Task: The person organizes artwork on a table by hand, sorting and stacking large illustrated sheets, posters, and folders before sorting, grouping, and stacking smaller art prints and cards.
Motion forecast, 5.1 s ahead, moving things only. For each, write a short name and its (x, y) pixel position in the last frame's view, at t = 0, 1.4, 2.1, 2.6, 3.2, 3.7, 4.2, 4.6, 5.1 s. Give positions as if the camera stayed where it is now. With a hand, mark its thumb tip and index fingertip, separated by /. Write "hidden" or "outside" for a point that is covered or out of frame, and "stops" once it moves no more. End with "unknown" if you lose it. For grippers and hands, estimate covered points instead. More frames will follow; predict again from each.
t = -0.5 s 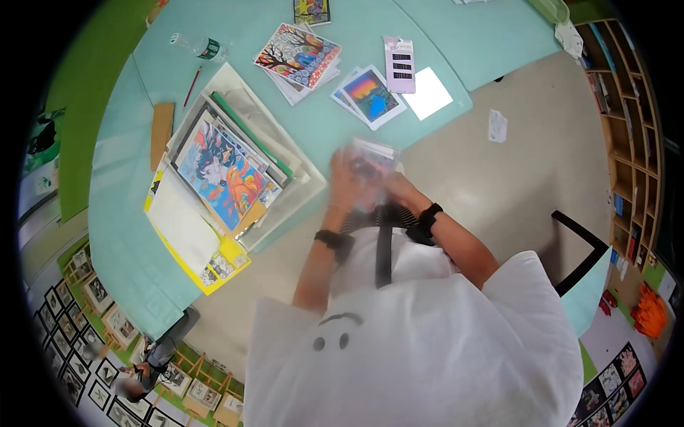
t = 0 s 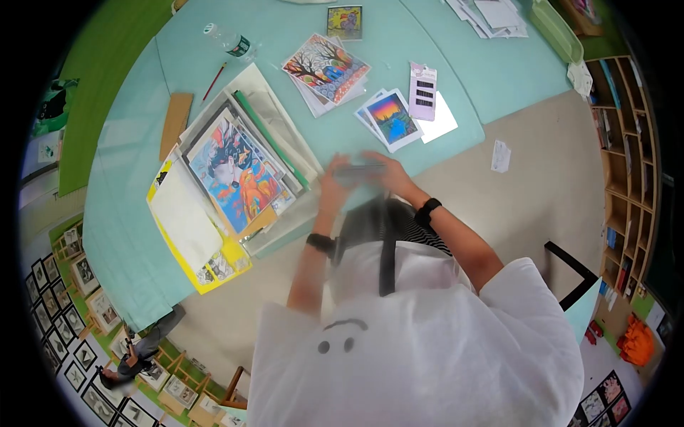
stack of prints with pink girl portrait on top: (360, 173) (325, 75) (327, 84) (330, 83) (323, 86) (325, 95) (333, 94) (326, 90) (319, 113)
stack of prints with autumn trees on top: (326, 69) (307, 63) (314, 66) (314, 65) (317, 79) (322, 89) (332, 91) (313, 75) (309, 96)
left hand: (359, 181)/(348, 163) (323, 75)/(297, 84) (313, 73)/(305, 92) (314, 74)/(309, 84) (318, 100)/(298, 87) (330, 105)/(282, 86) (326, 105)/(299, 100) (318, 105)/(299, 105) (306, 123)/(288, 124)
right hand: (367, 178)/(364, 156) (333, 77)/(341, 68) (334, 82)/(350, 63) (335, 82)/(348, 60) (340, 88)/(339, 76) (334, 98)/(341, 56) (342, 89)/(347, 80) (334, 88)/(343, 76) (384, 97)/(391, 79)

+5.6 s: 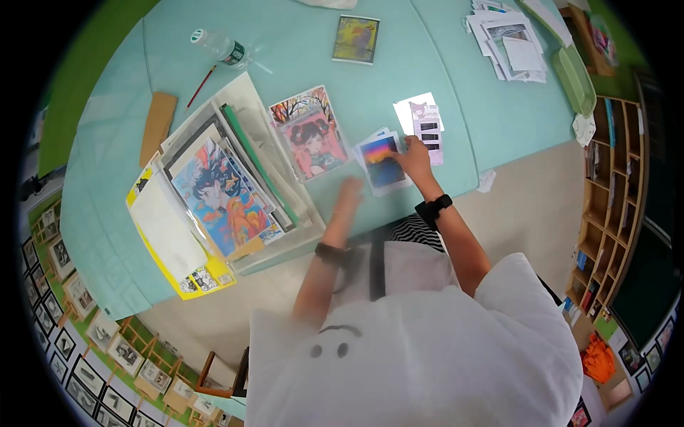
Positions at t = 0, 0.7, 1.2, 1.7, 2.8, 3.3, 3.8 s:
stack of prints with sunset on top: (383, 162) (392, 165) (359, 117) stops
yellow art card with dark border: (356, 39) (356, 39) (356, 39) (356, 39) (355, 35) (311, 141) (313, 143)
left hand: (358, 182)/(355, 176) (375, 177)/(377, 175) (314, 174)/(309, 159) (308, 163)/(283, 158) (303, 169)/(285, 159) (295, 168)/(292, 160) (328, 175)/(314, 148)
right hand: (389, 152)/(407, 138) (396, 163)/(411, 146) (365, 113)/(374, 92) (363, 104)/(382, 82) (352, 57)/(352, 52) (324, 174)/(321, 167) (417, 152)/(442, 126)

